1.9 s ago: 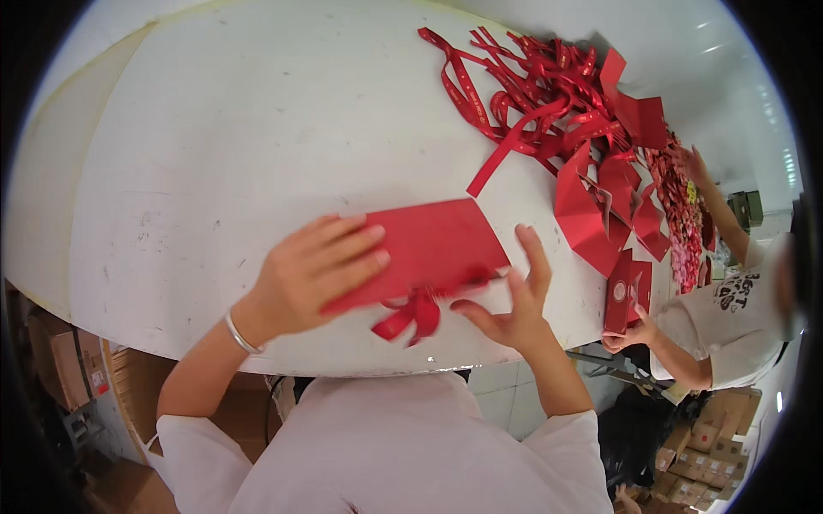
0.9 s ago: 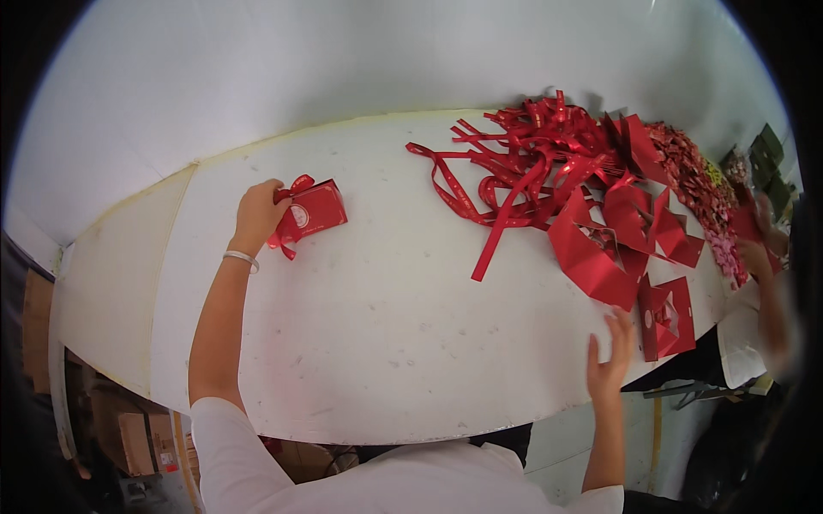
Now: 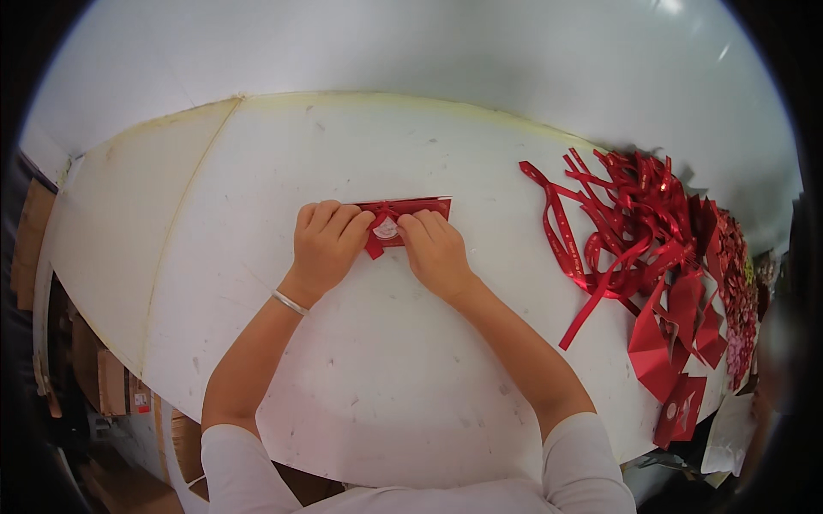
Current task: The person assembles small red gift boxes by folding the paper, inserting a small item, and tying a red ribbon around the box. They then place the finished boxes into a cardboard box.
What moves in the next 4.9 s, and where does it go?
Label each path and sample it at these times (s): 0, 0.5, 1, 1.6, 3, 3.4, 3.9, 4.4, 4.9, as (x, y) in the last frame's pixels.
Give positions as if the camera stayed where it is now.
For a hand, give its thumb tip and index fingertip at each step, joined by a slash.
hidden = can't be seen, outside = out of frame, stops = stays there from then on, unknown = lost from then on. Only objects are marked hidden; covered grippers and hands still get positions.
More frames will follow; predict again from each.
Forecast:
red gift box with ribbon bow: (396, 222) (381, 217) (390, 220) (397, 224) (396, 205) stops
red folding gift box with candy: (656, 344) (656, 344) (656, 344) (656, 344) (647, 323) (595, 380) (556, 419) stops
red ribbon with gold lettering: (597, 296) (597, 296) (597, 296) (597, 296) (597, 296) (597, 296) (609, 268) (644, 351) (695, 481)
left hand: (359, 223)/(368, 213) (364, 229)/(354, 214) (347, 214)/(346, 212) (316, 193)/(315, 189) unknown
right hand: (407, 230)/(402, 219) (421, 217)/(421, 207) (424, 218)/(432, 220) (428, 217)/(438, 223) (644, 357)/(664, 337) (590, 391)/(596, 374) (596, 296)/(590, 278) (681, 333)/(671, 328) unknown

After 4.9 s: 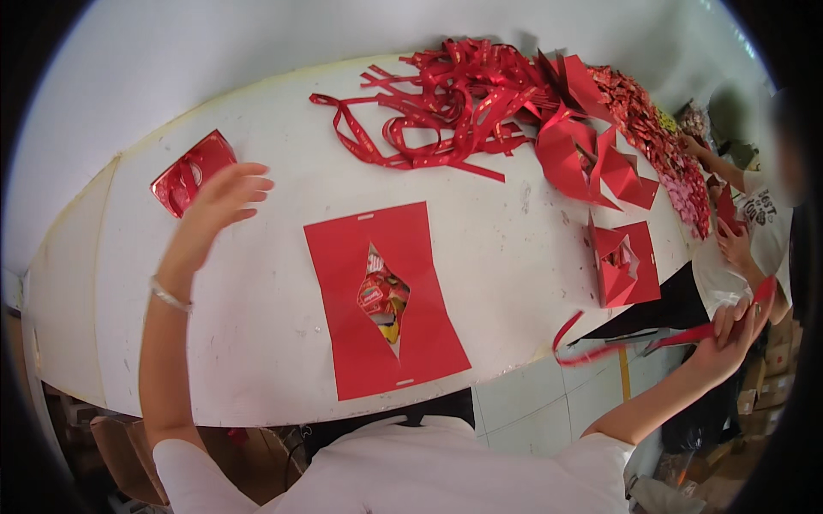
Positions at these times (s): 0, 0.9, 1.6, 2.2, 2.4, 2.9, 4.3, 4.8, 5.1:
red folding gift box with candy: (383, 301) (383, 295) (379, 302) (363, 280) (366, 271) (366, 271) (342, 318) (350, 324) (363, 324)
red ribbon with gold lettering: (682, 337) (472, 376) (493, 384) (519, 331) (455, 306) (414, 329) (447, 344) (452, 354) (461, 324)
left hand: (250, 182)/(261, 166) (373, 320)/(372, 273) (359, 303)/(361, 279) (336, 273)/(334, 255) (348, 262)/(346, 240) (347, 259)/(345, 241) (315, 319)/(307, 235) (317, 311)/(323, 300) (340, 338)/(346, 307)
right hand: (752, 306)/(757, 281) (388, 300)/(420, 228) (408, 295)/(414, 263) (483, 229)/(464, 202) (442, 307)/(421, 284) (394, 291)/(389, 270) (354, 242)/(347, 239) (345, 301)/(337, 290) (398, 291)/(398, 289)

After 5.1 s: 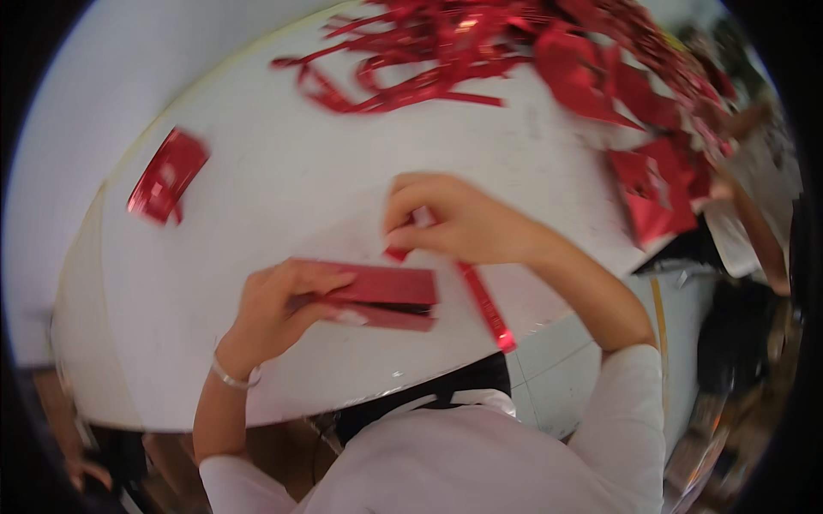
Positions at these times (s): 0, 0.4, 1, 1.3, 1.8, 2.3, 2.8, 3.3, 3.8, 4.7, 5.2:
red folding gift box with candy: (364, 294) (364, 301) (365, 299) (369, 298) (366, 295) (368, 295) (354, 302) (366, 303) (347, 321) (353, 307) (346, 308)
red ribbon with gold lettering: (473, 283) (447, 289) (436, 282) (437, 284) (442, 294) (438, 290) (452, 291) (465, 302) (446, 315) (356, 277) (350, 271)
left hand: (339, 314)/(339, 280) (347, 309)/(322, 278) (351, 313)/(328, 284) (352, 314)/(330, 289) (351, 303)/(335, 278) (351, 309)/(331, 279) (328, 283)/(321, 261) (335, 301)/(335, 301) (348, 371)/(334, 337) (339, 394)/(332, 377) (340, 350)/(332, 324)
right hand: (392, 253)/(393, 250) (351, 273)/(354, 270) (360, 286)/(362, 283) (364, 292)/(362, 289) (361, 276)/(352, 276) (367, 279)/(352, 278) (373, 250)/(352, 247) (355, 248)/(338, 252) (358, 278)/(353, 274) (373, 334)/(365, 337) (358, 330)/(345, 321)

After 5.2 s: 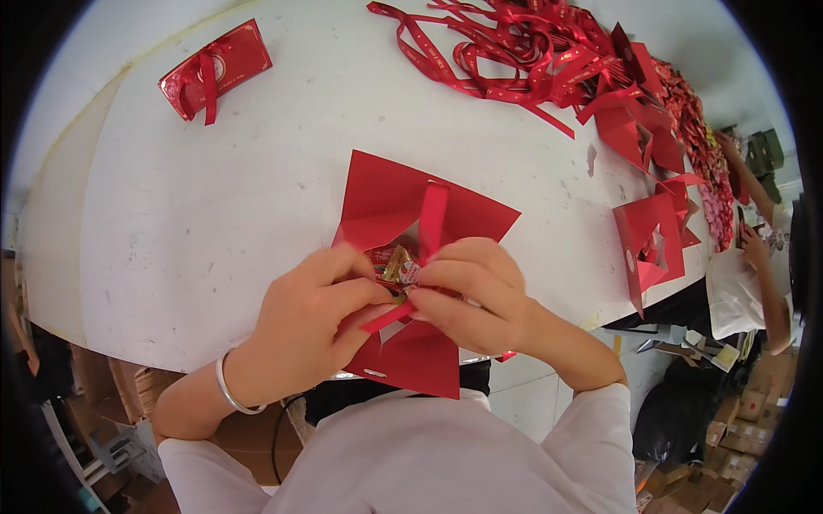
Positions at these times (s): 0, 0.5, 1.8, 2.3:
red ribbon with gold lettering: (431, 234) (430, 213) (442, 229) (446, 224)
left hand: (386, 318)/(387, 287) (349, 385)/(344, 348) (351, 362)/(357, 370) (364, 370)/(374, 368)
right hand: (416, 300)/(417, 287) (479, 206)/(448, 191) (416, 361)/(404, 353) (417, 362)/(412, 357)

